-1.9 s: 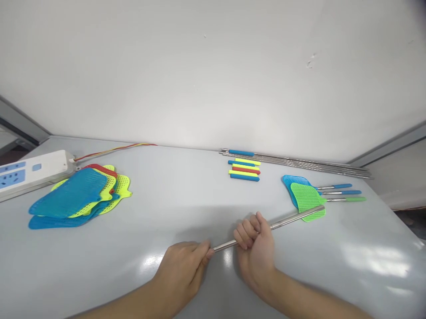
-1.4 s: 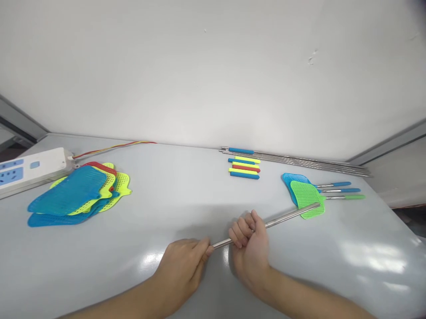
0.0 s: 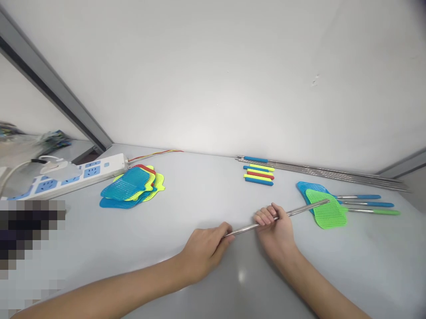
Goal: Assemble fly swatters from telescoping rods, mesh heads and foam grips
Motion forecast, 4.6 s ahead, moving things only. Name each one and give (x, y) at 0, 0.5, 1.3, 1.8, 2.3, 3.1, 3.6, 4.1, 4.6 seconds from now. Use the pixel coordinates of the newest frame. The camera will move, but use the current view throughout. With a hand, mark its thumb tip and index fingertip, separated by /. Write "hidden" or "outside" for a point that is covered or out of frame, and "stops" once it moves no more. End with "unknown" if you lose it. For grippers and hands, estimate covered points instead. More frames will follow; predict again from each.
telescoping metal rod: (268, 222) (266, 219) (271, 222) (275, 224) (272, 218) (270, 211) (268, 205) (236, 182) (246, 211)
left hand: (231, 236)/(231, 240) (230, 234)/(228, 242) (226, 238)/(223, 249) (227, 240)/(223, 250) (227, 239)/(222, 250) (234, 231)/(235, 234) (227, 215)/(228, 216) (190, 134)/(197, 137) (248, 126)/(247, 140)
right hand: (272, 203)/(276, 217) (276, 200)/(279, 213) (279, 201)/(280, 222) (277, 205)/(277, 227) (272, 202)/(271, 223) (277, 194)/(268, 201) (308, 182)/(301, 185) (264, 198)/(253, 209) (230, 234)/(247, 260)

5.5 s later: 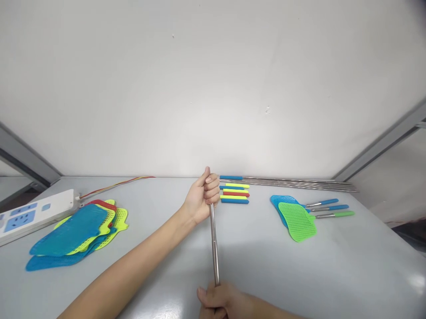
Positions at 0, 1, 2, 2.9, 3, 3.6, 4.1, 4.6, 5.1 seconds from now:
telescoping metal rod: (214, 248) (213, 247) (221, 250) (222, 255) (222, 254) (222, 258) (217, 235) (213, 208) (214, 209)
left hand: (209, 168)/(207, 183) (215, 172)/(216, 190) (228, 185)/(227, 201) (226, 189)/(224, 206) (226, 190)/(224, 207) (227, 201)/(224, 218) (217, 188)/(220, 197) (183, 168)/(190, 175) (177, 171)/(178, 177)
right hand: (201, 288)/(224, 310) (198, 292)/(225, 309) (202, 286)/(225, 308) (201, 296)/(228, 308) (201, 295)/(229, 308) (203, 283)/(226, 307) (213, 252)/(219, 285) (234, 220)/(229, 229) (239, 224)/(234, 236)

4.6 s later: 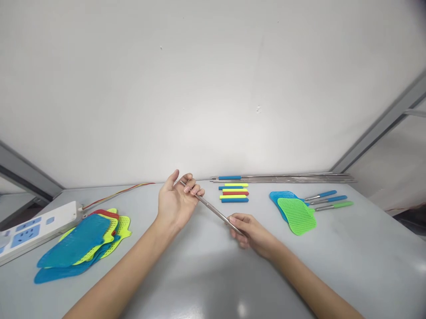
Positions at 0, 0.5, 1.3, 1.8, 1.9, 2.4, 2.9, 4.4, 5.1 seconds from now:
telescoping metal rod: (212, 208) (213, 209) (203, 218) (209, 222) (210, 223) (216, 229) (216, 219) (215, 232) (216, 237)
left hand: (180, 171)/(187, 178) (175, 175)/(176, 181) (169, 168)/(180, 179) (177, 174)/(190, 187) (180, 176)/(192, 188) (193, 186)/(203, 201) (192, 181)/(206, 182) (194, 216)/(204, 217) (194, 224)/(202, 223)
right hand: (233, 219)/(229, 228) (239, 222)/(235, 234) (224, 241)/(230, 257) (226, 238)/(231, 256) (226, 238)/(232, 255) (227, 237)/(233, 254) (229, 230)/(234, 247) (227, 231)/(224, 250) (226, 237)/(218, 249)

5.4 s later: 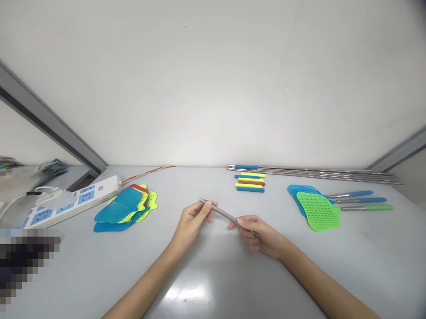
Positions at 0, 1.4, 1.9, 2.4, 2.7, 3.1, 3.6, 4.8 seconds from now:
telescoping metal rod: (230, 217) (232, 213) (232, 213) (232, 214) (228, 218) (226, 219) (225, 219) (220, 228)
blue mesh swatter head: (120, 206) hidden (122, 196) (160, 189) (168, 194) (171, 196) stops
right hand: (240, 220)/(232, 229) (241, 215)/(237, 227) (242, 215)/(237, 226) (242, 216)/(237, 228) (239, 221)/(234, 234) (238, 223)/(233, 235) (237, 223)/(232, 234) (234, 231)/(227, 242)

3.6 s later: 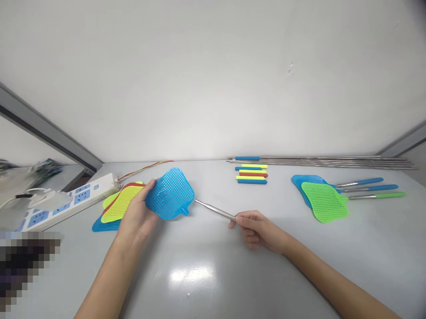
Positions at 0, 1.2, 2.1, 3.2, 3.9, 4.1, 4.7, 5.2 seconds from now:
telescoping metal rod: (226, 214) (221, 225) (224, 218) stops
right hand: (239, 219)/(234, 230) (236, 228)/(229, 238) (238, 221)/(232, 231) stops

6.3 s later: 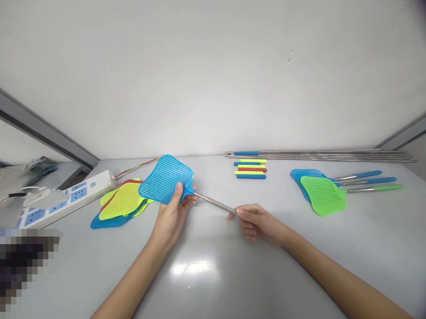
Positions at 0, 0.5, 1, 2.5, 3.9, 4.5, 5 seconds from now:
telescoping metal rod: (226, 208) (226, 208) (228, 209) (233, 215) (221, 237) stops
blue mesh swatter head: (167, 180) (166, 180) (166, 181) (163, 194) (156, 193) (174, 194) (176, 197)
left hand: (183, 186)/(188, 182) (188, 188)/(191, 184) (189, 190)/(194, 186) (193, 204)/(199, 196) (183, 202)/(199, 205) (196, 203)/(215, 213) (200, 207)/(216, 218)
right hand: (240, 211)/(231, 220) (240, 212)/(232, 221) (242, 211)/(237, 223) (243, 211)/(243, 227) (229, 238)/(229, 257) (226, 238)/(235, 262) (228, 238)/(238, 262)

